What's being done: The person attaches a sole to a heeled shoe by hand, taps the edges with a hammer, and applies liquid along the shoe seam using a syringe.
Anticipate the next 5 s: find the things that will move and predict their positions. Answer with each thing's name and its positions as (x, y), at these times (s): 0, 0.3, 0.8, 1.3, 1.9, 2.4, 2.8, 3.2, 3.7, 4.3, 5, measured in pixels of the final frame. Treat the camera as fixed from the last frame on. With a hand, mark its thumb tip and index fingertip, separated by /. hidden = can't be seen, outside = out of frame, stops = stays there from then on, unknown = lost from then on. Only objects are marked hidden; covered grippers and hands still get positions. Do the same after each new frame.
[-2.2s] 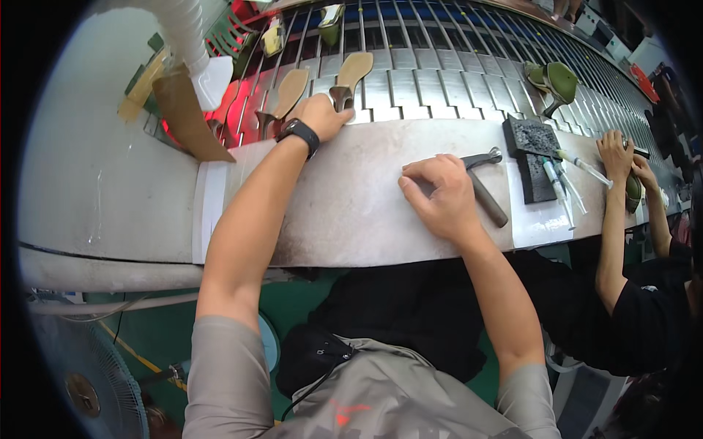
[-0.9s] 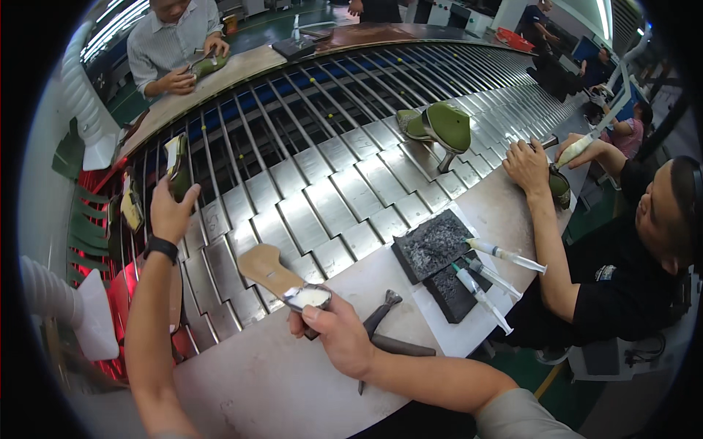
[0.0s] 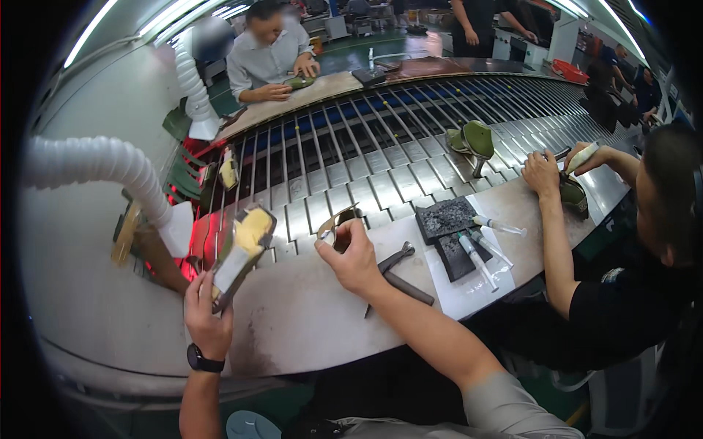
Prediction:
tan sole with metallic high heel: (338, 226) (317, 255) (298, 286) (284, 295) (287, 296) (303, 287) (358, 344) (368, 374) (289, 394) (271, 402) (274, 395)
green and metallic shoe upper on a last: (242, 255) (230, 330) (215, 329) (225, 322) (229, 325) (230, 331) (226, 326) (210, 340) (181, 378) (124, 402) (160, 400)
left hand: (222, 298)/(209, 268) (255, 367)/(227, 342) (238, 349)/(217, 329) (240, 351)/(216, 328) (234, 348)/(213, 326) (252, 301)/(238, 285) (192, 314)/(199, 280) (191, 308)/(202, 276) (243, 358)/(233, 312) (243, 430)/(253, 351) (197, 345)/(261, 330)
right hand: (319, 239)/(339, 231) (325, 314)/(329, 295) (310, 277)/(314, 304) (288, 302)/(309, 320) (298, 296)/(312, 318) (316, 306)/(322, 296) (412, 370)/(397, 350) (364, 388)/(360, 379) (293, 412)/(276, 406) (295, 411)/(284, 412) (301, 398)/(291, 398)

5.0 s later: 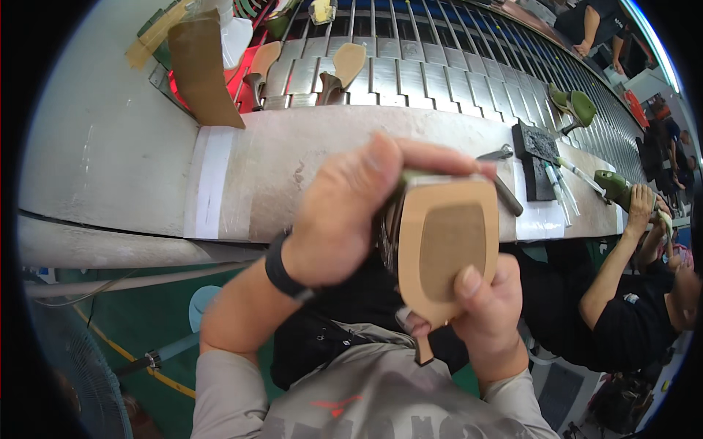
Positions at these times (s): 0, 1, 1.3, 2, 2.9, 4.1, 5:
tan sole with metallic high heel: (444, 252) (465, 230) (424, 309) (355, 299) (346, 273) (419, 265) (393, 259)
green and metallic shoe upper on a last: (401, 209) (427, 177) (414, 252) (382, 251) (372, 232) (395, 243) (376, 229)
left hand: (382, 137)/(466, 155) (431, 193)/(450, 134) (382, 279)/(408, 244) (376, 262)/(334, 224) (296, 190)/(294, 186) (380, 167)/(415, 188) (326, 165)/(400, 187)
right hand: (463, 264)/(419, 269) (493, 228)/(442, 245) (427, 323)/(411, 332) (366, 335)/(375, 326) (371, 284)/(399, 291) (427, 250)/(438, 200) (407, 247)/(407, 220)

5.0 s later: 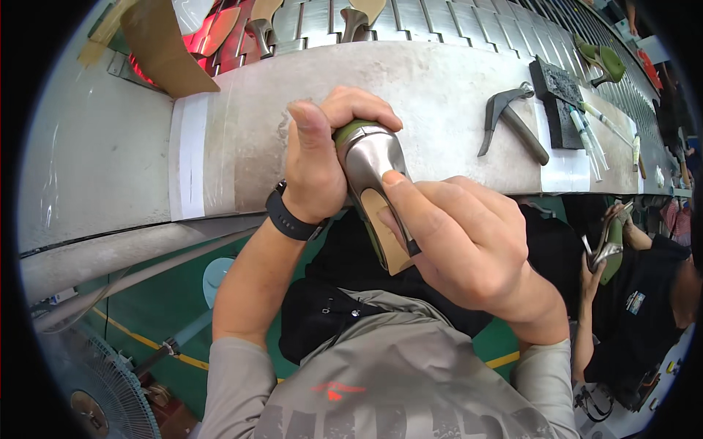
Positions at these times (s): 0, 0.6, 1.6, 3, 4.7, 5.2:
tan sole with metallic high heel: (384, 219) (403, 158) (419, 151) (375, 137) (399, 117) (400, 102)
green and metallic shoe upper on a last: (360, 181) (373, 161) (387, 157) (358, 112) (364, 126) (365, 110)
left hand: (281, 105)/(393, 127) (396, 41)/(410, 61) (411, 45)/(421, 62) (342, 162)/(296, 107) (357, 62)/(379, 76) (367, 65)/(388, 88)
right hand: (404, 203)/(399, 168) (401, 104)/(403, 68) (395, 114)/(400, 101) (398, 152)/(409, 83) (530, 94)/(426, 128) (515, 112)/(459, 171)

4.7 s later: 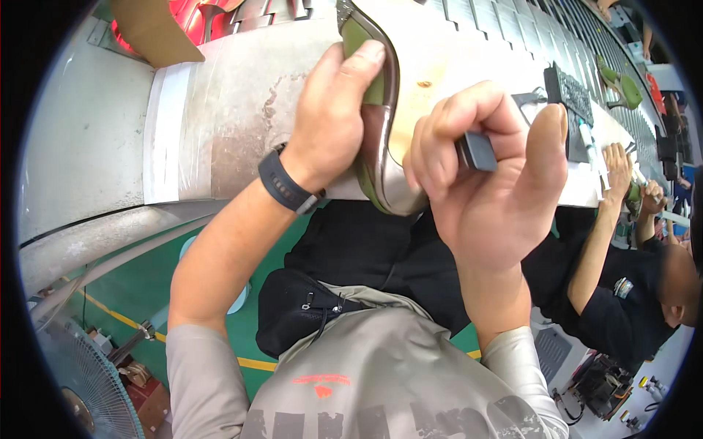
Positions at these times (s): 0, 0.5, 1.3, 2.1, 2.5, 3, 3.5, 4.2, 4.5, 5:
tan sole with metallic high heel: (415, 104) (419, 87) (456, 117) (470, 121) (473, 126) (474, 134) (462, 150) (418, 142) (421, 140) (396, 187)
green and metallic shoe upper on a last: (371, 110) (373, 91) (411, 104) (431, 108) (436, 106) (440, 112) (433, 121) (405, 105) (407, 103) (413, 109)
dark cobbler's hammer: (527, 101) (527, 101) (527, 101) (527, 101) (527, 101) (527, 101) (527, 101) (528, 136) (574, 107) (556, 58)
left hand: (371, 33)/(391, 53) (382, 38)/(399, 68) (433, 63)/(424, 66) (451, 78)/(432, 79) (456, 90)/(434, 75) (457, 92)/(442, 71) (459, 114)/(443, 72) (436, 98)/(421, 62) (445, 101)/(414, 77) (433, 113)/(422, 71)
right hand: (575, 112)/(454, 126) (561, 130)/(484, 182) (429, 158)/(408, 144) (444, 157)/(423, 140) (437, 160)/(425, 136) (469, 152)/(435, 135) (429, 165)/(417, 156) (507, 122)/(510, 92) (543, 85)/(513, 71) (508, 102)/(484, 82)

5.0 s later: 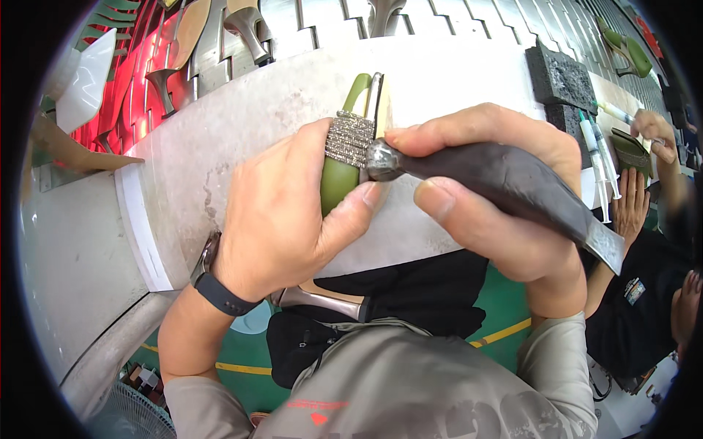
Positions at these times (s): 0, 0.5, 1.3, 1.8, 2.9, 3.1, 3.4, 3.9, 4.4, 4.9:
tan sole with metallic high heel: (330, 294) (310, 304) (332, 243) (334, 244) (313, 255) (314, 257) (315, 253) (309, 301) (215, 276) (404, 355)
green and metallic shoe upper on a last: (338, 187) (337, 198) (321, 203) (323, 203) (303, 226) (315, 223) (311, 221) (346, 197) (147, 272) (320, 354)
dark cobbler's hammer: (500, 181) (499, 89) (349, 323) (346, 336) (324, 354) (308, 357) (310, 364) (459, 238) (500, 136) hidden
left hand: (366, 183)/(342, 128) (356, 195)/(334, 130) (331, 168)/(325, 144) (340, 168)/(329, 147) (309, 174)/(313, 180) (309, 168)/(313, 165) (310, 168)/(312, 162) (365, 209)/(330, 128) (320, 385)/(145, 8) (441, 348)/(435, 320)
right hand: (443, 187)/(413, 144) (430, 75)/(411, 66) (379, 263)/(377, 214) (345, 284)/(354, 259) (332, 292)/(331, 276) (329, 298)/(326, 285) (332, 290)/(317, 274) (429, 158)/(426, 131) (462, 89)/(449, 79) unknown

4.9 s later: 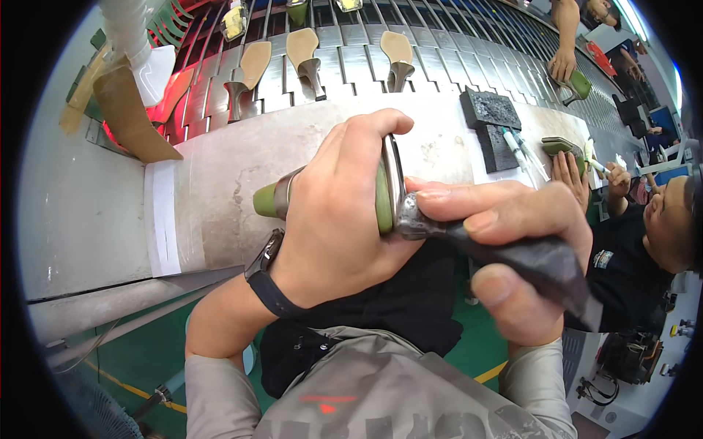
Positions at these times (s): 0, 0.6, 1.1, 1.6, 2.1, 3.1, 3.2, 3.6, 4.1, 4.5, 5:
tan sole with metallic high heel: (399, 181) (339, 219) (330, 202) (327, 198) (328, 196) (327, 195) (328, 196) (336, 207) (327, 196) (323, 202) (329, 210)
green and metallic shoe upper on a last: (357, 192) (311, 245) (303, 213) (305, 212) (303, 213) (303, 210) (304, 209) (309, 218) (301, 210) (303, 213) (302, 218)
dark cobbler's hammer: (511, 252) (458, 305) (421, 279) (406, 225) (397, 309) (403, 238) (399, 226) (378, 171) (356, 146) (355, 144) (337, 142)
left hand: (418, 205)/(401, 114) (386, 307)/(379, 252) (358, 251)/(323, 222) (330, 241)/(327, 226) (341, 240)/(331, 226) (336, 245)/(332, 230) (337, 250)/(332, 233) (345, 255)/(340, 243) (324, 247)/(323, 225) (322, 256)/(288, 149) (320, 255)/(287, 150)
right hand: (489, 317)/(488, 221) (419, 326)/(416, 284) (395, 282)/(394, 258) (377, 245)/(372, 223) (374, 321)/(378, 293) (386, 249)/(388, 216) (376, 239)/(387, 217) (356, 181)/(370, 181) (360, 116)/(351, 115) (358, 102)/(345, 121) (328, 102)/(322, 127)

